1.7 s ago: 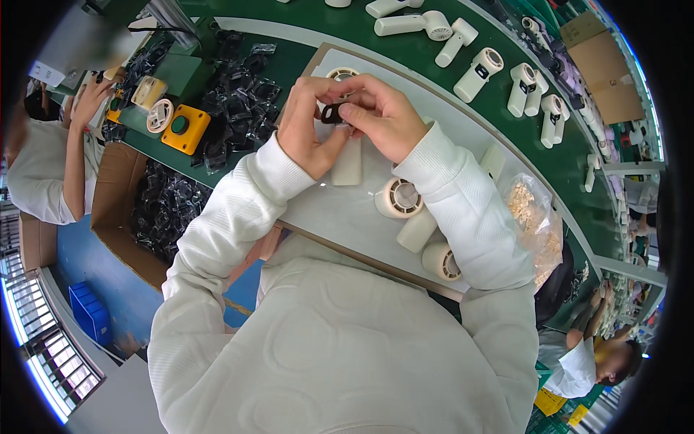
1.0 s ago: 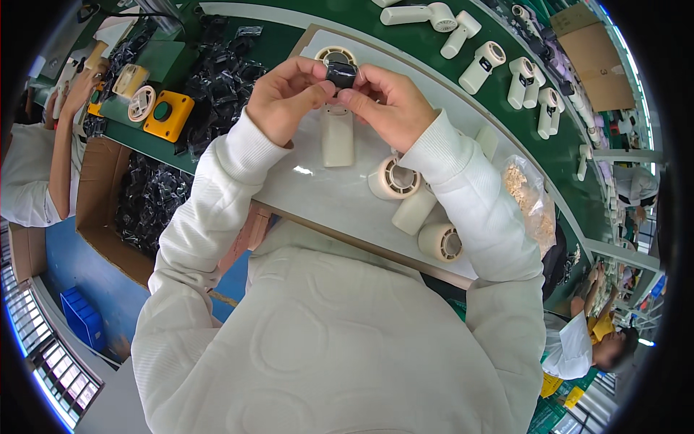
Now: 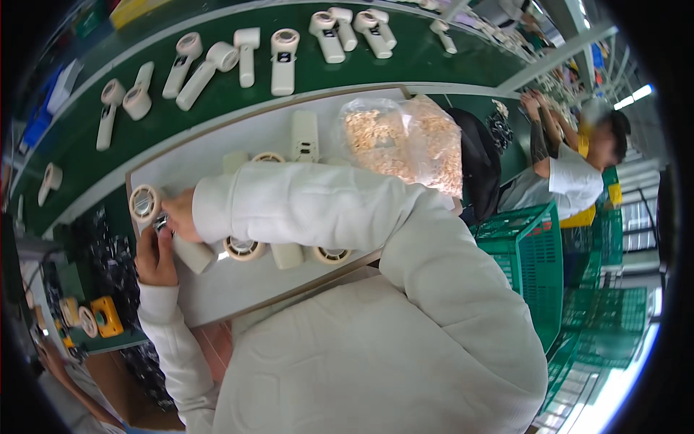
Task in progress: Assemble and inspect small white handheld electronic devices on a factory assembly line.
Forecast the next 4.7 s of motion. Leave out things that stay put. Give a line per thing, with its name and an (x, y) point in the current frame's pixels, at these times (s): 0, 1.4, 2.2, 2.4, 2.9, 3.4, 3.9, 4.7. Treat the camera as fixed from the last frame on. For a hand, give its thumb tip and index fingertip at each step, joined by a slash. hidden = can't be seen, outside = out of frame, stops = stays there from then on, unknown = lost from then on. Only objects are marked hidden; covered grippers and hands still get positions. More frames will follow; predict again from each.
white handheld fan: (168, 228) (83, 250) (241, 77) (257, 69) (285, 55) (373, 49) (506, 131) (510, 160)
white handheld fan: (139, 92) (139, 92) (139, 92) (139, 92) (192, 45) (198, 47) (216, 49) (229, 53)
small black cover panel: (162, 222) hidden (241, 71) (251, 65) (276, 57) (368, 47) (459, 108) (510, 160)
left hand: (163, 236)/(159, 225) (106, 248)/(88, 223) (196, 131)/(191, 117) (194, 106)/(181, 89) (191, 79)/(177, 57) (199, 79)/(190, 59) (207, 82)/(196, 61) (217, 92)/(208, 61)
right hand: (174, 225)/(171, 213) (113, 236)/(104, 222) (242, 81)/(244, 56) (253, 76)/(257, 52) (275, 67)/(282, 49) (370, 54)/(375, 39) (492, 115)/(498, 116) (494, 168)/(503, 173)

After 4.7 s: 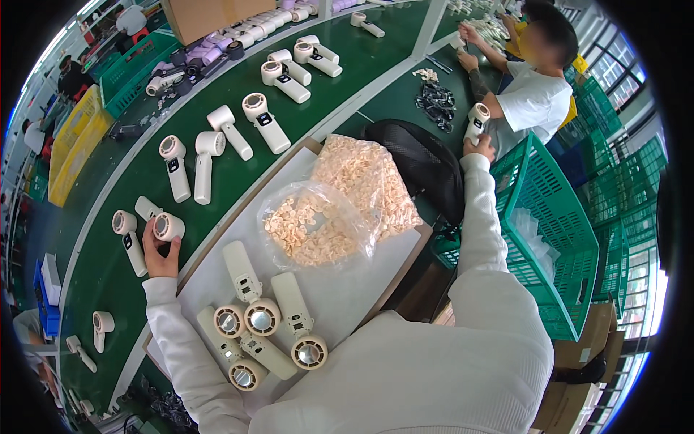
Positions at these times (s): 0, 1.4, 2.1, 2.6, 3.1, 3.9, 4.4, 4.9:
white handheld fan: (477, 123) (461, 93) stops
white handheld fan: (158, 219) (204, 366) (200, 358) stops
small black cover panel: hidden hidden hidden (145, 377) (191, 383) (179, 385) (179, 376) (186, 366)
left hand: (177, 240)/(154, 219) (181, 377)/(184, 357) (149, 381)/(137, 369) (160, 383)/(148, 368) (199, 387)/(184, 376) (188, 386)/(170, 380) (185, 383)/(171, 376) (189, 377)/(182, 373)
right hand: (467, 139)/(479, 139) (322, 217)/(315, 216) (327, 210)/(319, 209) (250, 216)/(237, 216) (188, 361)/(187, 364) (195, 366)/(194, 368) (191, 362)/(191, 361) (191, 364)/(194, 360)

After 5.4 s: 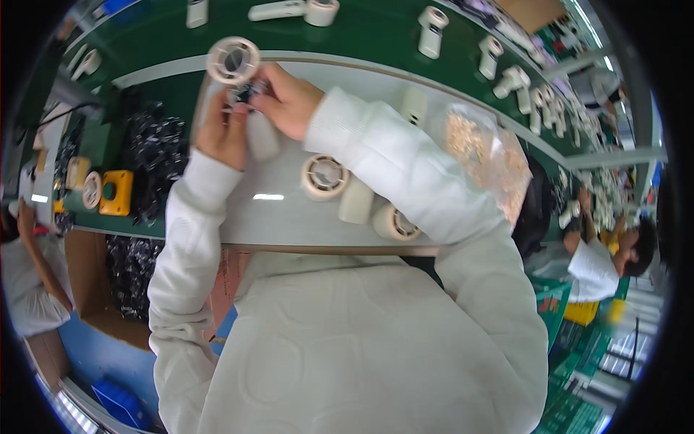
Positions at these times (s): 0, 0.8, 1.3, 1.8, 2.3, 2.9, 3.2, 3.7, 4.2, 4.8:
white handheld fan: (246, 95) (543, 75) (552, 239) (556, 223) stops
white handheld fan: (293, 11) (293, 11) (313, 10) (285, 5) (265, 98) (291, 102) stops
small black cover panel: (244, 93) (535, 80) (554, 238) hidden hidden hidden hidden hidden hidden hidden
small black cover panel: hidden hidden hidden hidden hidden hidden hidden hidden (229, 82) (261, 91)
left hand: (241, 111)/(233, 91) (532, 62)/(536, 43) (323, 15)/outside (313, 5)/outside (266, 82)/(244, 50) (148, 106)/(150, 84) (142, 113)/(144, 97) (140, 107)/(138, 99) (223, 89)/(222, 70) (256, 96)/(260, 80)
right hand: (259, 103)/(253, 86) (527, 100)/(538, 79) (549, 246)/(542, 243) (567, 226)/(565, 231) (478, 162)/(479, 155) (480, 159)/(480, 151) (460, 135)/(462, 129) (461, 136)/(462, 133) (472, 109)/(466, 108) (308, 87)/(298, 79)

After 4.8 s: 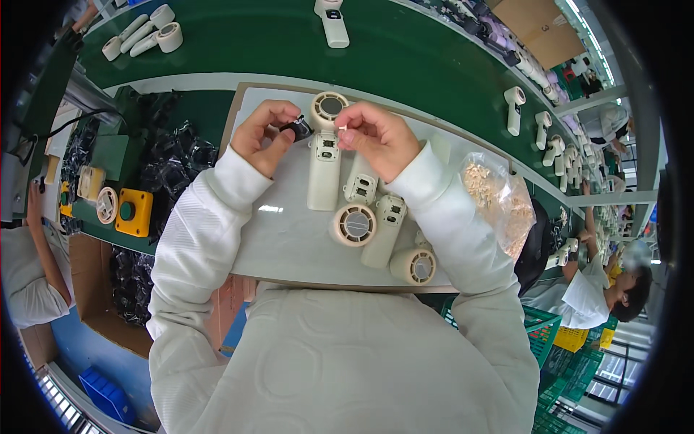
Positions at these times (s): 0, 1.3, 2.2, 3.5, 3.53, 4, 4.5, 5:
white handheld fan: (325, 150) (325, 150) (301, 138) (327, 138) (327, 138) (360, 68) (539, 123) (552, 148)
small black cover panel: (296, 129) (307, 121) (297, 129) (320, 127) (318, 127) (338, 64) (500, 114) (534, 145)
left hand: (290, 134)/(297, 119) (290, 124)/(292, 117) (279, 131)/(284, 132) (308, 138)/(309, 127) (305, 138)/(306, 127) (317, 72)/(328, 51) (477, 94)/(483, 65) (540, 143)/(540, 117)
right hand: (345, 133)/(336, 124) (334, 144)/(331, 139) (318, 135)/(321, 136) (337, 139)/(345, 147) (334, 140)/(344, 147) (353, 91)/(361, 68) (513, 141)/(534, 134) (517, 176)/(524, 157)

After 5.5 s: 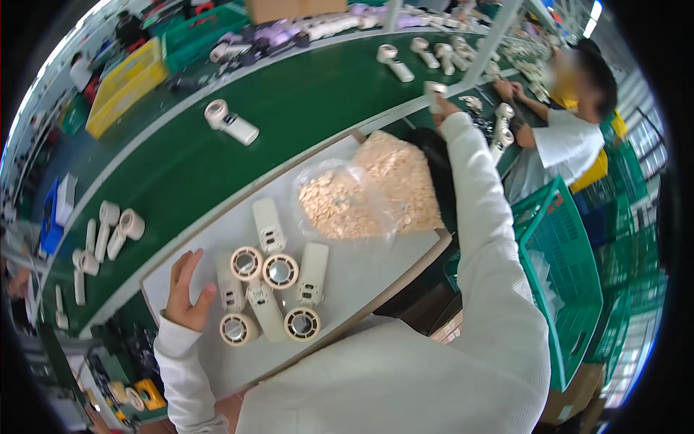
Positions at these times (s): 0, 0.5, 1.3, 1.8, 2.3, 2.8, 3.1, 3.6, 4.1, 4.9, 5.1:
white handheld fan: (436, 98) (449, 97) (465, 96) stops
white handheld fan: (232, 301) (229, 301) (195, 284) (210, 285) (210, 285) (210, 285) (210, 285) (199, 286) (193, 297) (197, 289) (184, 290)
small black cover panel: hidden hidden hidden hidden hidden (150, 301) (169, 298) (165, 292) (181, 287) (192, 285) (182, 286)
left hand: (211, 290)/(201, 258) (253, 361)/(235, 322) (176, 317)/(182, 290) (136, 288)/(135, 274) (141, 333)/(135, 323) (155, 301)/(148, 300) (175, 302)/(167, 302) (174, 303)/(160, 292) (184, 305)/(183, 302) (190, 298)/(186, 290) (182, 293)/(181, 279)
right hand: (435, 94)/(428, 101) (442, 95)/(438, 88) (334, 195)/(331, 189) (239, 205)/(227, 205) (199, 287)/(192, 290) (204, 286)/(201, 288) (208, 289)/(203, 289) (204, 289)/(200, 281) (197, 295)/(199, 293) (201, 287)/(202, 274) (189, 291)/(178, 277)

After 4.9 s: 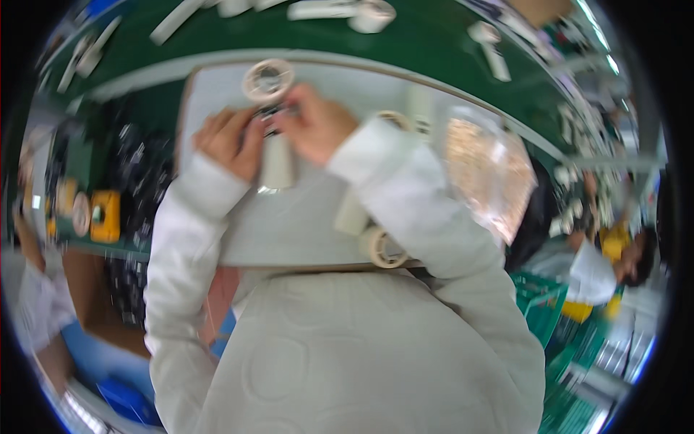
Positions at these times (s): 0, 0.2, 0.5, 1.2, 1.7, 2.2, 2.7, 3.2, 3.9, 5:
white handheld fan: (273, 123) (256, 113) (333, 11) (562, 129) (576, 187) (565, 235) (574, 226) (568, 223) stops
white handheld fan: (342, 12) (342, 12) (342, 12) (342, 12) (342, 12) (342, 12) (342, 12) (401, 35) (270, 149) (270, 149)
small black cover panel: (270, 115) (255, 108) (316, 24) (553, 150) (586, 194) hidden hidden hidden hidden hidden
left hand: (255, 128)/(255, 117) (253, 116)/(259, 100) (289, 45)/(304, 9) (560, 131)/(564, 106) (487, 103)/(495, 78) (344, 57)/(351, 43) (357, 54)/(365, 37) (388, 42)/(402, 25) (268, 184)/(235, 132) (125, 183)/(126, 164)
right hand: (281, 124)/(290, 113) (257, 119)/(256, 96) (345, 55)/(358, 24) (568, 147)/(571, 137) (576, 204)/(566, 191) (574, 218)/(569, 215) (566, 206)/(566, 200) (476, 150)/(474, 144) (480, 140)/(480, 140) (295, 133)/(289, 137)

